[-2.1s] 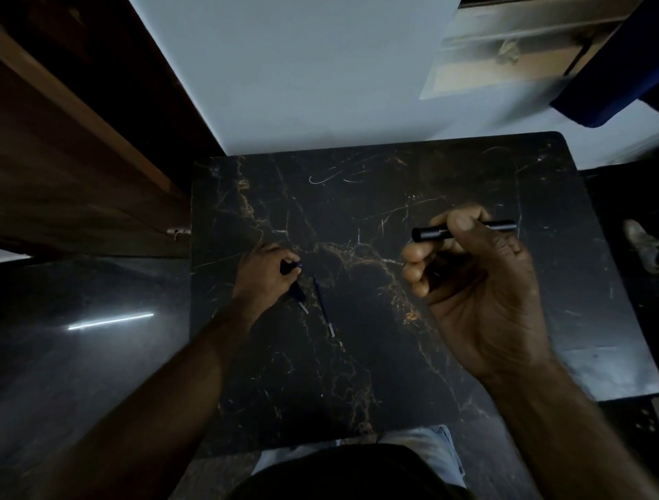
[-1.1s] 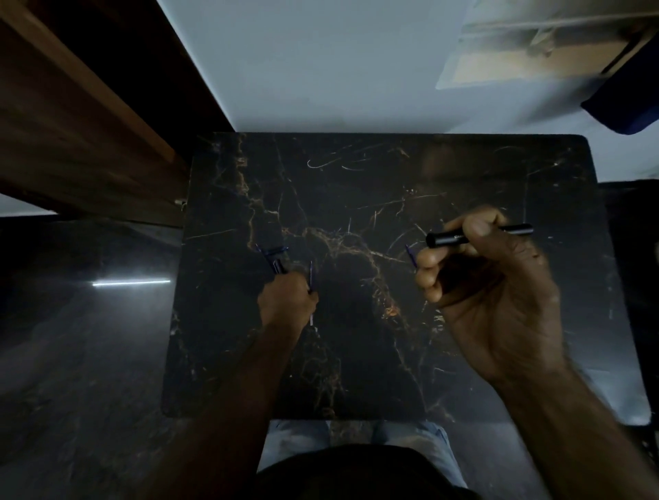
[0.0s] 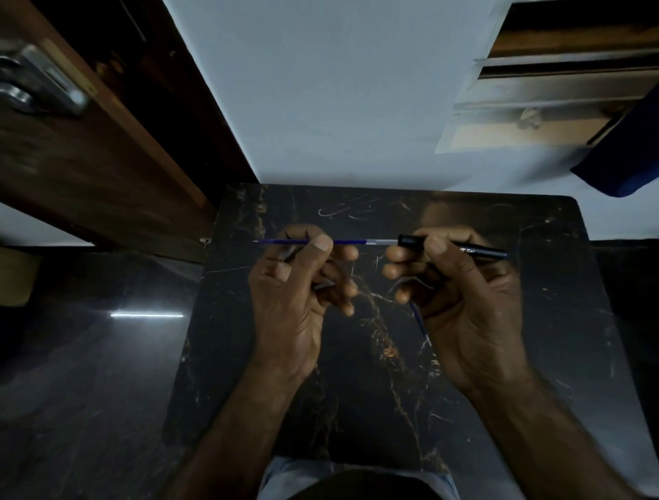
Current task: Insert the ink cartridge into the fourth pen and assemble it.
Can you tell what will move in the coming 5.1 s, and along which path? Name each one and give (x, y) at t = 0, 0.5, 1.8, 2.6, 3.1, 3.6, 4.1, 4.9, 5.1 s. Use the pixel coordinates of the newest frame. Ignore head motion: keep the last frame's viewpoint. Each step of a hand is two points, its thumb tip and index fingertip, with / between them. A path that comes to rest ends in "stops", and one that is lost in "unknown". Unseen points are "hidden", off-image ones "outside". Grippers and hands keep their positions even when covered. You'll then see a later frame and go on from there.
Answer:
black pen barrel: (452, 247) (402, 260) (419, 263) hidden hidden (451, 269) (471, 260) (523, 235) (519, 228)
blue ink cartridge: (327, 242) (331, 253) (382, 257) hidden hidden (391, 252) hidden hidden hidden
blue-tipped pen grip section: hidden hidden (283, 277) (301, 229) (312, 230) (327, 231) (368, 235) (410, 231) (411, 238)
left hand: (324, 240)/(332, 239) (334, 254)/(341, 253) (290, 285)/(291, 274) (292, 228)/(292, 222) unknown
right hand: (433, 245)/(418, 238) (384, 261)/(372, 252) (412, 258)/(395, 261) unknown

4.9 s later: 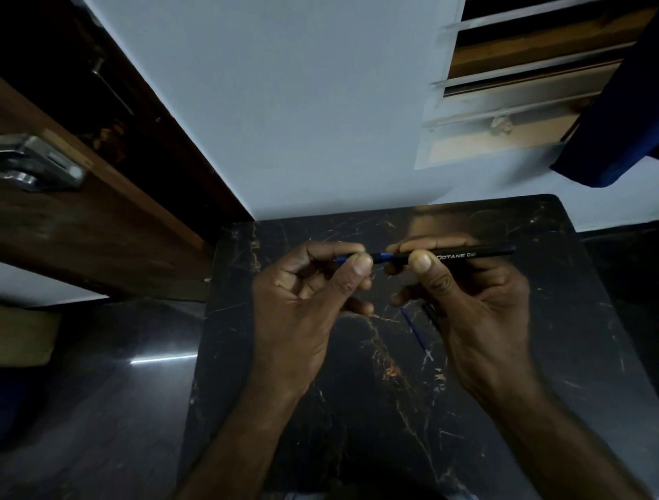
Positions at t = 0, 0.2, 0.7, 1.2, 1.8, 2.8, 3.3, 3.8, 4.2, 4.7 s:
black pen barrel: (455, 254) (450, 248) (454, 240) (444, 261) (411, 269) (372, 262) (330, 244) (376, 301) (366, 316) (368, 325)
blue-tipped pen grip section: (366, 259) (366, 265) (370, 263) (359, 275) (332, 281) (294, 268) (269, 260) (326, 299) (314, 314) (316, 309)
black pen cap with blue clip: (280, 338) (280, 338) (280, 338) (280, 338) (280, 338) (280, 338) (280, 338) (280, 338) (280, 338) (273, 323)
left hand: (358, 266)/(357, 253) (363, 272)/(359, 255) (375, 274)/(371, 260) (354, 289)/(349, 269) (310, 268)/(341, 295) (271, 277)/(277, 245) (253, 261)/(256, 266) (288, 322)/(282, 324) (291, 332)/(281, 327) (277, 312)/(280, 309)
right hand: (421, 256)/(410, 244) (417, 254)/(405, 243) (422, 228)/(415, 240) (408, 264)/(400, 256) (375, 267)/(367, 263) (336, 268)/(330, 258) (297, 249)/(294, 258) (351, 295)/(348, 297) (339, 311)/(338, 308) (342, 317)/(340, 309)

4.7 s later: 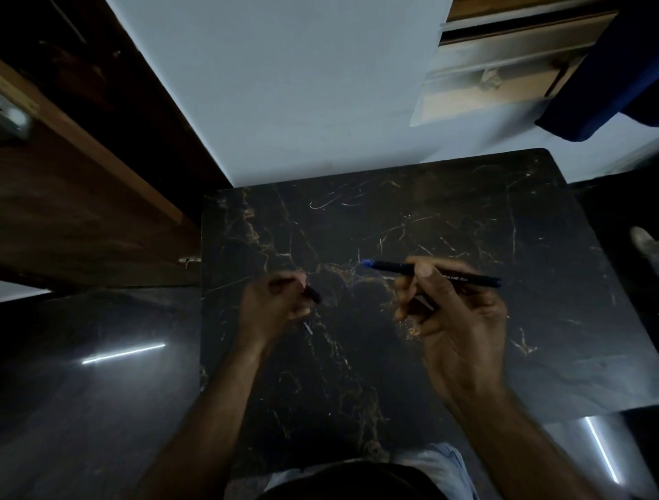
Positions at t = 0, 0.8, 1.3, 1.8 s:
black pen barrel: (456, 276) (473, 283) (365, 295) (329, 313)
left hand: (302, 281)/(304, 278) (321, 251)/(320, 222) (285, 246)/(285, 230) (281, 329)/(276, 312)
right hand: (424, 271)/(414, 263) (433, 270)/(436, 273) (339, 286)/(338, 277) (316, 303)/(323, 305)

